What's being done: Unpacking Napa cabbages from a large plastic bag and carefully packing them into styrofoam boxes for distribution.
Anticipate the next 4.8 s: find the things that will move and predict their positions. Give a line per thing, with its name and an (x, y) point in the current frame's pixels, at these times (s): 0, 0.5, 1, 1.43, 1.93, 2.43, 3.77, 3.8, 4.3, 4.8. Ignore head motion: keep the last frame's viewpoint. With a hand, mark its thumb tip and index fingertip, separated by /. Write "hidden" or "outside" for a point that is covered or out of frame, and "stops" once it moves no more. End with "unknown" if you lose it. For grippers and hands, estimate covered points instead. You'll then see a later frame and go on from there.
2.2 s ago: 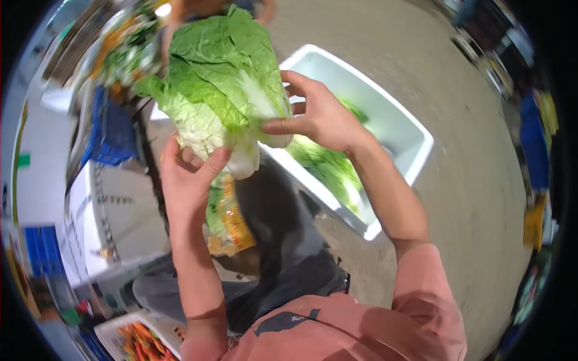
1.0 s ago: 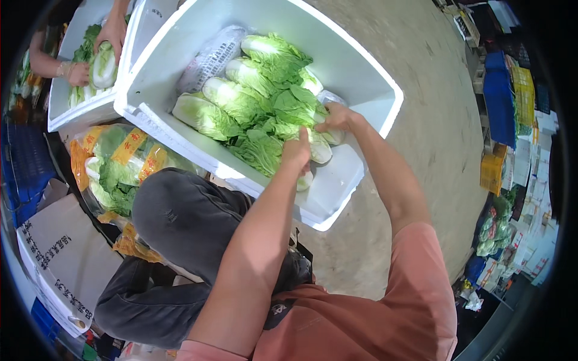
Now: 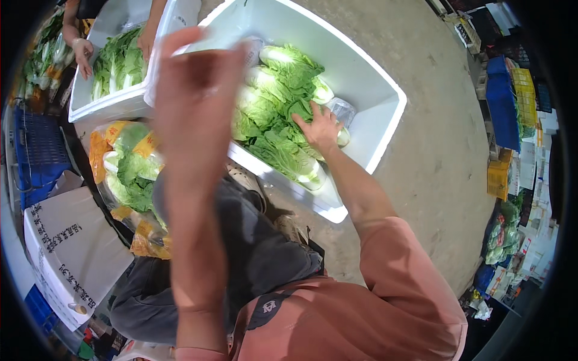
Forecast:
napa cabbage: (135, 170) (135, 170) (134, 161) (136, 153) (108, 177) (68, 140) (334, 98) (336, 99) (330, 98) (331, 96)
left hand: (237, 50)/(207, 31) (146, 201)/(146, 204) (164, 149)/(161, 169) (172, 138)/(156, 160) (121, 170)/(115, 161) (153, 194)/(82, 158) (126, 175)/(122, 171) (126, 175)/(123, 170) (128, 179)/(127, 177) (130, 182)/(129, 181)
right hand: (294, 119)/(315, 102) (305, 109)/(326, 92) (233, 87)/(265, 31) (164, 192)/(165, 147) (153, 198)/(152, 153) (104, 215)/(131, 96) (329, 97)/(345, 89) (334, 98)/(347, 90) (324, 108)/(344, 83) (334, 115)/(340, 88)

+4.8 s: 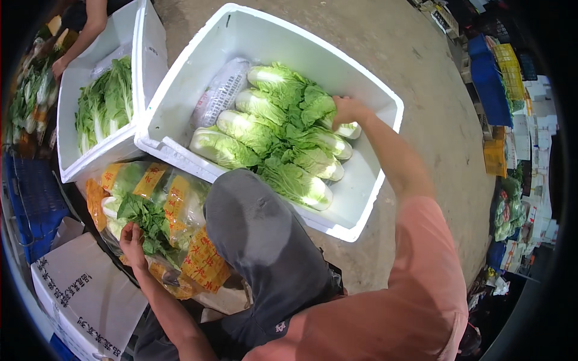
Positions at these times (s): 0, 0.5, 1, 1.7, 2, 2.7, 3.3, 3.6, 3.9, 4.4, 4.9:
napa cabbage: (123, 229) (123, 229) (123, 229) (123, 229) (123, 229) (124, 206) (116, 218) (59, 201) (194, 111) (223, 145) (219, 148)
left hand: (135, 226)/(133, 224) (133, 223)/(133, 221) (137, 219)/(135, 218) (129, 224)/(124, 224) (122, 237)/(119, 237) (115, 188)/(110, 200) (103, 207)/(89, 221) (44, 208)/(26, 220) (135, 81)/(142, 80) (206, 111)/(203, 123) (213, 136)/(226, 119)
right hand: (332, 128)/(333, 100) (329, 128)/(334, 104) (333, 122)/(338, 95) (348, 102)/(338, 99) (348, 95)/(340, 96) (333, 120)/(347, 100) (308, 125)/(335, 105) (307, 125)/(332, 105) (309, 126)/(334, 106) (312, 127)/(337, 108) (307, 125)/(332, 104)

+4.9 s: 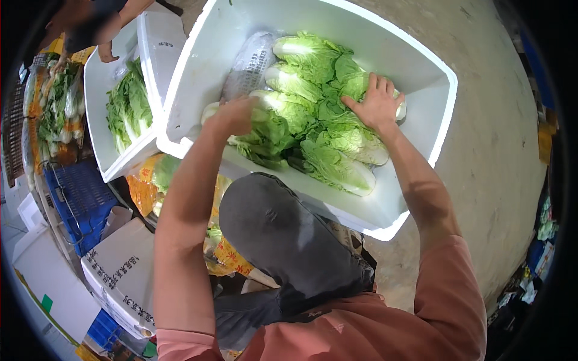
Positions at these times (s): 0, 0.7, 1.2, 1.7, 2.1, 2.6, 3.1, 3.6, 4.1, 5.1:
napa cabbage: (251, 131) (256, 131) (256, 133) (260, 131) (251, 137) (241, 127) (261, 105) hidden hidden hidden
napa cabbage: (163, 190) (163, 190) (163, 190) (163, 190) (163, 190) (163, 190) (163, 190) (163, 190) (168, 206) (179, 216)
left hand: (243, 119)/(257, 100) (224, 139)/(244, 106) (229, 135)/(244, 108) (235, 138)/(251, 117) (228, 142)/(242, 114) (152, 208)/(146, 203) (205, 221)/(202, 221) (215, 220)/(210, 226) (172, 200)/(167, 211) (185, 205)/(171, 209)
right hand: (347, 100)/(374, 75) (348, 100)/(375, 77) (345, 95)/(375, 73) (348, 78)/(372, 60) (223, 107)/(225, 101) (232, 137)/(235, 105) (246, 117)/(251, 97) (249, 115)/(251, 91) (255, 108)/(261, 88) (255, 114)/(255, 92)

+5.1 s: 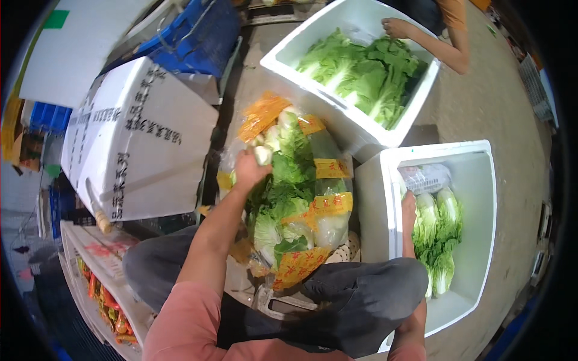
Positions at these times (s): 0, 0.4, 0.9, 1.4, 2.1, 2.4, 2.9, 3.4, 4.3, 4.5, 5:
napa cabbage: hidden hidden (454, 232) (399, 219) (391, 207) (391, 204) (392, 203) (417, 214) stops
napa cabbage: (257, 167) (255, 162) (443, 203) (478, 242) (413, 205) (413, 204) (414, 200) (412, 197) (428, 211) stops
napa cabbage: (292, 131) (292, 131) hidden hidden hidden hidden hidden hidden (303, 133) (298, 133) (287, 146)
left hand: (270, 167)/(254, 150) (270, 164)/(254, 142) (416, 226)/(450, 140) (437, 222)/(444, 198) (388, 245)/(400, 211) (392, 237)/(397, 215) (391, 239)/(397, 213) (404, 222)/(419, 211) (297, 120)/(287, 126) (291, 109)/(292, 116) (295, 130)/(279, 123)
right hand: (394, 203)/(409, 193) (394, 194)/(402, 186) (426, 246)/(470, 175) (477, 246)/(489, 220) (410, 200)/(421, 181) (413, 195)/(410, 185) (408, 189)/(414, 173) (405, 187)/(419, 170) (405, 270)/(433, 243) (358, 264)/(378, 233) (358, 261)/(375, 233)

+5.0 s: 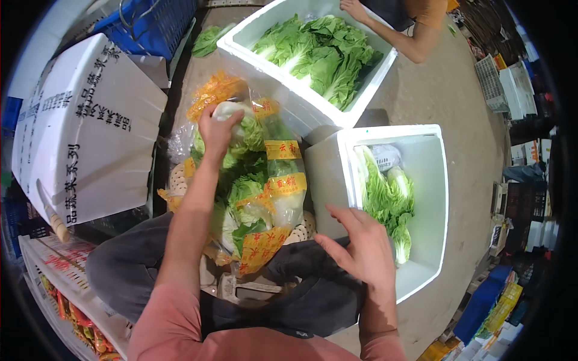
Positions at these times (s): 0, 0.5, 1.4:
napa cabbage: (237, 128) (329, 148) (424, 187)
left hand: (242, 113)/(225, 106) (332, 170)/(307, 99) (372, 203)/(387, 177)
right hand: (323, 236)/(335, 208) (316, 237)/(389, 183) (412, 201)/(444, 178)

